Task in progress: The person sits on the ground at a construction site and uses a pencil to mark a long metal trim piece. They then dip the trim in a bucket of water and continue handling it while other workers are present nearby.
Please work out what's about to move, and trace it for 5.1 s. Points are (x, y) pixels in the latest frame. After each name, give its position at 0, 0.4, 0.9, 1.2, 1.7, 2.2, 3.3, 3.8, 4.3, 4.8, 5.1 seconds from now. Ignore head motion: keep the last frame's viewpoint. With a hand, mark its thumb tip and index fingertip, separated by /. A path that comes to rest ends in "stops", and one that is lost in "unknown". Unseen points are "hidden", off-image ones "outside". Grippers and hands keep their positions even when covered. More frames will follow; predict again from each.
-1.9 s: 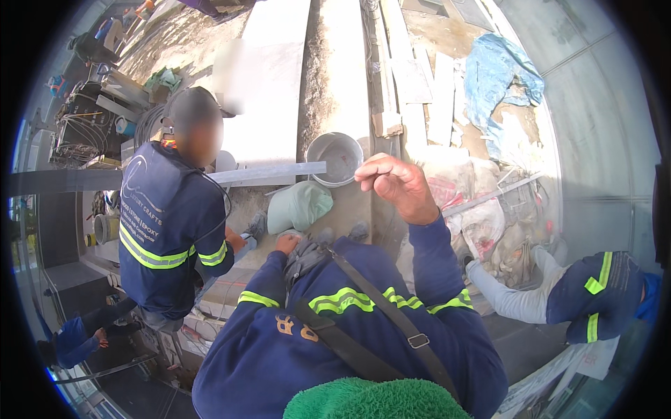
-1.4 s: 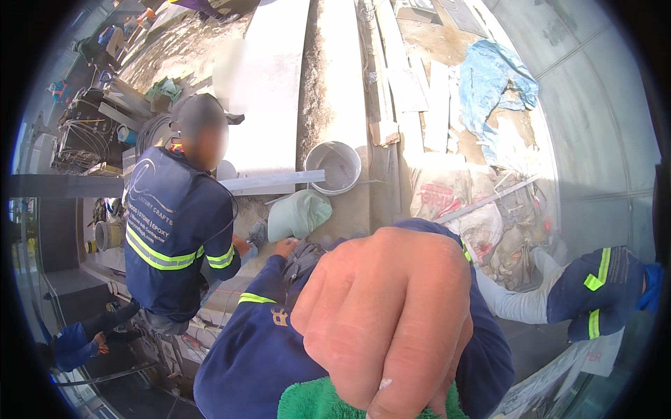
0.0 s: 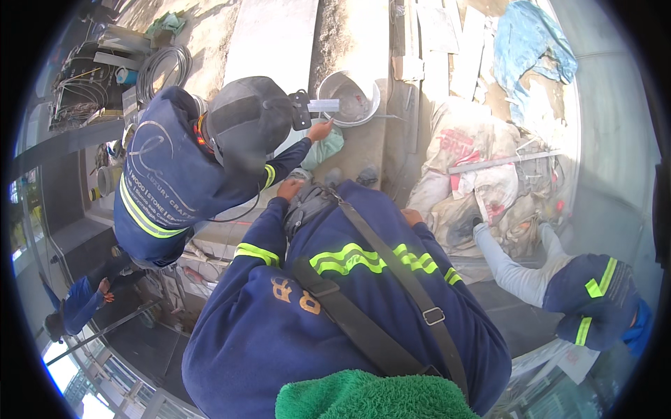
left hand: (302, 179)/(299, 184) (303, 172)/(298, 176) (301, 174)/(297, 178) (303, 171)/(298, 176) (307, 173)/(303, 175) (313, 172)/(308, 174) (314, 176)/(311, 179) (295, 196)/(295, 201) (343, 230)/(347, 232) (336, 222)/(340, 224) (337, 224)/(340, 225)
right hand: (393, 211)/(394, 209) (405, 167)/(403, 168) (397, 180)/(396, 181) (400, 175)/(399, 175) (400, 174)/(398, 175) (403, 171)/(402, 171) (399, 161)/(398, 161) (300, 157)/(295, 143) (297, 154)/(288, 137) (288, 159)/(274, 140) (288, 158)/(272, 141)

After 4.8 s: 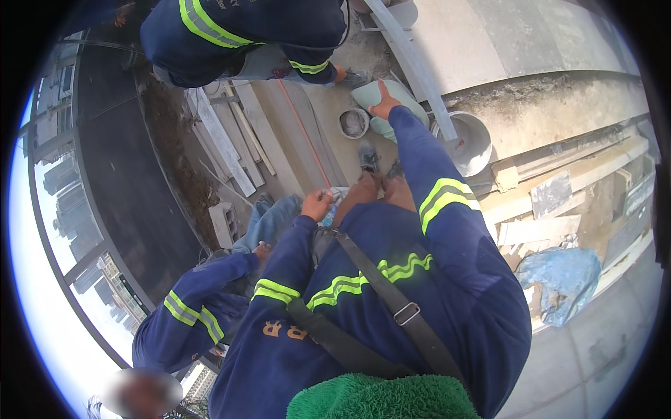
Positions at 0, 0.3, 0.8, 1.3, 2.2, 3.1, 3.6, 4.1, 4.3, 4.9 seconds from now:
black pencil: (352, 70) (352, 70) (352, 70) (352, 70) (520, 155) (424, 60) (439, 106) (523, 147) (531, 118) (442, 5)
left hand: (330, 194)/(330, 195) (328, 194)/(328, 195) (333, 177)/(333, 178) (340, 161)/(340, 164) (412, 72)/(411, 74) (393, 69)/(400, 67) (402, 108)/(405, 106) (370, 84)/(367, 75) (347, 61)/(348, 64) (382, 43)/(375, 48)
right hand: (365, 110)/(375, 82) (365, 108)/(374, 81) (374, 110)/(386, 79) (389, 80)/(411, 72) (460, 103)/(455, 102) unknown

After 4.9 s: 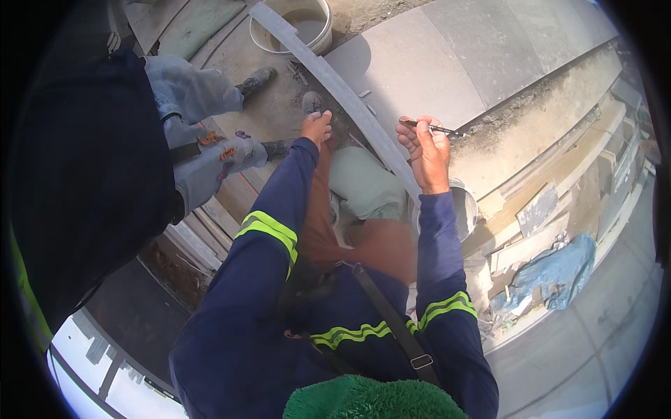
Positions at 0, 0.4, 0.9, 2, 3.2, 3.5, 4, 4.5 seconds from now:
black pencil: (432, 128) (386, 81) (354, 35) outside outside outside hidden hidden
long gray trim strip: (346, 100) (335, 87) (334, 79) (341, 72) stops
left hand: (328, 112)/(321, 115) (334, 76)/(330, 84) (344, 80)/(332, 84) (354, 80)/(339, 81) stops
right hand: (424, 124)/(419, 121) (382, 76)/(374, 77) (339, 31)/(338, 32) outside outside outside outside (281, 5)/(281, 4)

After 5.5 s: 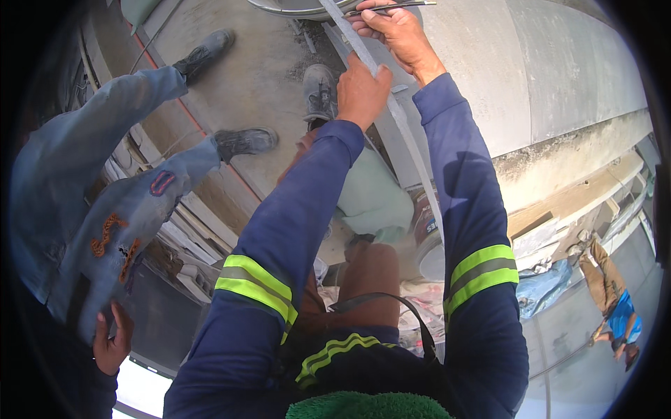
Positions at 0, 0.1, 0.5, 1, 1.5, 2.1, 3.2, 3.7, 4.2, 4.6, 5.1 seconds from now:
black pencil: (390, 7) (395, 15) (402, 31) (420, 69) (441, 119) (414, 48) (425, 84) (441, 135) (453, 175) (457, 198) (462, 221)
long gray trim strip: (379, 75) (378, 77) (375, 75) (375, 82) (382, 94) (368, 71) (373, 79) (377, 93) (388, 117) (396, 132) (399, 143)
left hand: (386, 70)/(359, 57) (387, 70)/(359, 58) (380, 61)/(373, 56) (359, 51)/(374, 62) (368, 60)/(372, 64) (374, 81)/(377, 79) (372, 76)/(375, 77) (367, 72)/(368, 71) (383, 102)/(374, 92) (396, 126)/(383, 109) (399, 138)/(386, 121)
right hand: (366, 9)/(360, 6) (370, 17)/(363, 12) (378, 36)/(372, 30) (398, 73)/(390, 65) (421, 124)/(412, 116) (389, 49)/(382, 44) (406, 89)/(396, 82) (424, 141)/(416, 131) (437, 182)/(430, 174) (443, 204)/(437, 196) (449, 226)/(444, 219)

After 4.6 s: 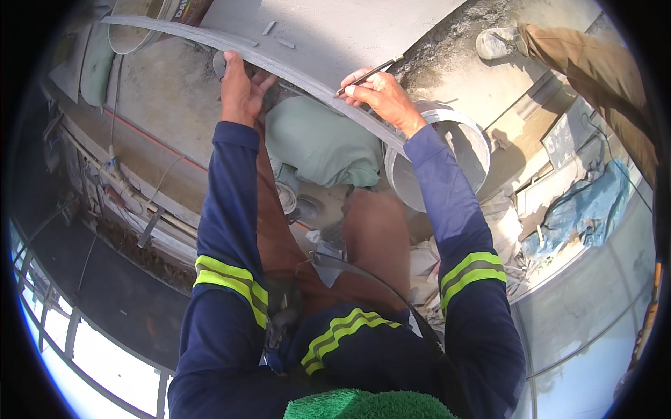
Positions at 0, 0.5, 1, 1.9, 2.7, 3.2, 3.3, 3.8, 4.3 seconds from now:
black pencil: (368, 75) (403, 104) (427, 127) (417, 122) (429, 132) (429, 132) (428, 133) (444, 150) (487, 191)
long gray trim strip: (257, 57) (269, 64) (280, 69) (283, 77) stops
left hand: (231, 50)/(242, 48) (242, 57)/(251, 56) (248, 59)/(254, 57) (253, 67)/(258, 64) (250, 63)/(257, 61) stops
right hand: (350, 90)/(344, 88) (385, 117)/(379, 114) (415, 141)/(405, 136) (401, 137)/(394, 131) (417, 148)/(407, 144) (413, 148)/(405, 144) (414, 147)/(405, 144) (432, 162)/(424, 160) (469, 196)/(466, 190)

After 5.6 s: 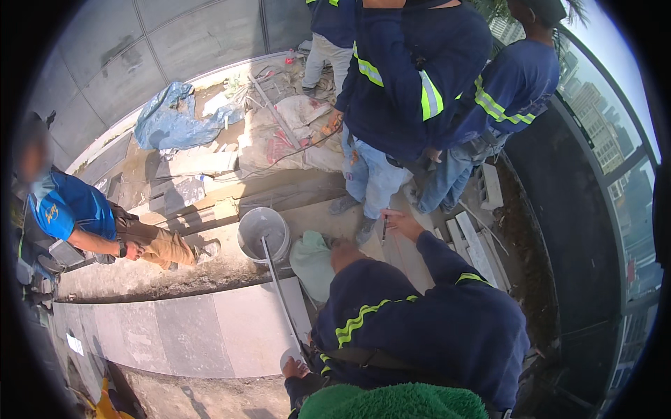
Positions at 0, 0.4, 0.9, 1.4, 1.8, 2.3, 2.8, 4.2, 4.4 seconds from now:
black pencil: (385, 225) (477, 97) hidden hidden hidden hidden hidden hidden hidden
left hand: (287, 353)/(291, 355) (262, 327)/(267, 330) (260, 325)/(262, 327) (254, 377)/(258, 375) (244, 365)/(250, 363) (269, 379)/(276, 378) (314, 358)/(304, 352) (377, 365)/(363, 360) (380, 359)/(363, 355)
right hand: (388, 217)/(380, 212) (476, 99)/(478, 92) (497, 92)/(498, 88) (500, 96)/(501, 94) (531, 99)/(532, 98) (526, 122)/(527, 123) (434, 229)/(432, 231) (349, 299)/(337, 295) (357, 293)/(345, 285)

